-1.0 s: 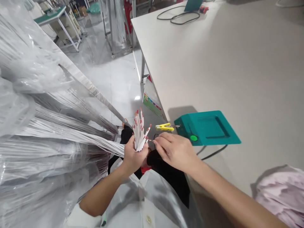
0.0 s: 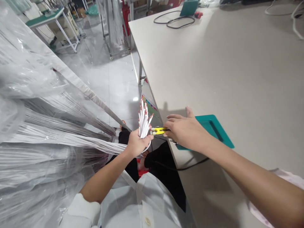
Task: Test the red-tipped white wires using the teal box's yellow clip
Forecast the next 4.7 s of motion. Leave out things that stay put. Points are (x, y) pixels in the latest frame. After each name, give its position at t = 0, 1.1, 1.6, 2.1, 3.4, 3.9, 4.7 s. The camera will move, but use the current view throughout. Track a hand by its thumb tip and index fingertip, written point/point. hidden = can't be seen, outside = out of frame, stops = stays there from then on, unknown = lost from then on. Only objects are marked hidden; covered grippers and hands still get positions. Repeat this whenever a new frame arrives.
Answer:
bundle of red-tipped white wires: (143, 127) (135, 138) (130, 139) (134, 140) (131, 141) stops
left hand: (153, 136)/(151, 128) (148, 146)/(146, 136) (142, 144)/(141, 137) (145, 147)/(144, 147) (143, 146)/(143, 154) (143, 151)/(142, 159) (142, 147)/(144, 155)
right hand: (166, 130)/(169, 133) (148, 146)/(144, 143) (150, 145)/(147, 137) (148, 143)/(148, 148) (149, 143)/(146, 144) (147, 153)/(145, 153) (148, 148)/(144, 146)

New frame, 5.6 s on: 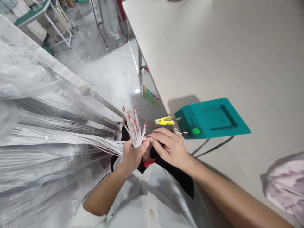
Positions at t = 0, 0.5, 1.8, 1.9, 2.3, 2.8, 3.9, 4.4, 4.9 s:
bundle of red-tipped white wires: (136, 136) (132, 135) (137, 138) (138, 139) (140, 128) (145, 120) (135, 131) (132, 133) (132, 133)
left hand: (149, 141)/(149, 142) (145, 140)/(147, 144) (149, 145)/(149, 138) (150, 146)/(150, 138) (151, 135)/(150, 127) (156, 127)/(153, 118) (148, 138)/(150, 128) (144, 135)/(142, 128) (146, 137)/(146, 140)
right hand: (153, 139)/(147, 139) (156, 135)/(150, 135) (151, 141)/(150, 148) (153, 143)/(152, 149) (170, 123)/(167, 117) (171, 119)/(175, 122) (149, 139)/(145, 140) (150, 137)/(147, 129) (151, 135)/(150, 142)

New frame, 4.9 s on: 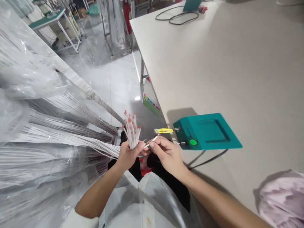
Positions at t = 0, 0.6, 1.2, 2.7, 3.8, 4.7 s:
bundle of red-tipped white wires: (133, 139) (135, 140) (143, 144) (132, 142) (134, 142) (130, 142)
right hand: (151, 143)/(150, 149) (148, 148)/(144, 149) (150, 146)/(149, 150) (149, 149)/(145, 149) (152, 145)/(147, 146) (151, 144)/(148, 149)

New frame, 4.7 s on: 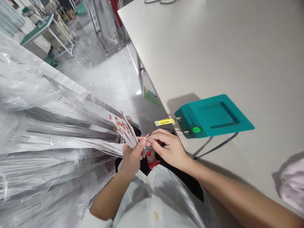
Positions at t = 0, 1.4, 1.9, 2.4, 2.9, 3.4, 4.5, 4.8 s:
bundle of red-tipped white wires: (130, 139) (136, 141) (132, 144) (142, 142) (140, 124) (143, 123) (140, 125) (140, 124)
right hand: (151, 138)/(148, 143) (151, 143)/(147, 143) (146, 144)/(150, 148) (155, 142)/(155, 148) (171, 122)/(168, 121) (169, 121)/(173, 122) (168, 126)/(164, 116) (170, 123)/(170, 120)

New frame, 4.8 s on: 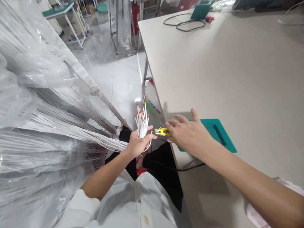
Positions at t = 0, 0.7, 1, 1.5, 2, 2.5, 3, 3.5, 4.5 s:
bundle of red-tipped white wires: (142, 127) (144, 129) (134, 130) (131, 139) (135, 142) (140, 141) (127, 133) (134, 136) (135, 138)
left hand: (153, 135)/(152, 127) (153, 135)/(152, 127) (145, 135)/(142, 125) (143, 148)/(145, 135) (146, 149)/(147, 140) (149, 148)/(148, 154) (139, 135)/(141, 137) (145, 139)/(146, 141) (144, 143)/(145, 150)
right hand: (170, 133)/(170, 130) (167, 133)/(163, 121) (160, 139)/(153, 132) (143, 146)/(141, 151) (147, 146)/(147, 155) (149, 143)/(145, 142) (149, 142)/(147, 147) (151, 140)/(147, 138) (152, 141)/(148, 136)

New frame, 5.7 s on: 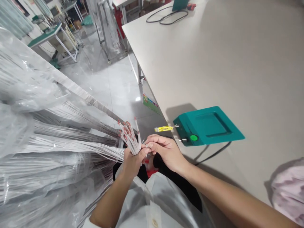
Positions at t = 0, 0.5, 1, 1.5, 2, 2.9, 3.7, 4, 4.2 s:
bundle of red-tipped white wires: (133, 144) (132, 143) (137, 142) (135, 142) (138, 144) (136, 146) (137, 148) (141, 148) (139, 144)
left hand: (148, 147)/(149, 151) (146, 147)/(150, 152) (147, 146)/(149, 152) (148, 146)/(150, 151) (148, 148)/(149, 151) (147, 149)/(148, 153) (147, 152)/(147, 150) (149, 152)/(146, 146) (149, 148)/(146, 139)
right hand: (148, 143)/(146, 145) (149, 142)/(146, 144) (152, 146)/(149, 144) (151, 143)/(148, 146) (152, 144)/(150, 148) (148, 147)/(146, 149) (148, 147)/(147, 146) (152, 147)/(153, 154) (161, 141)/(159, 139)

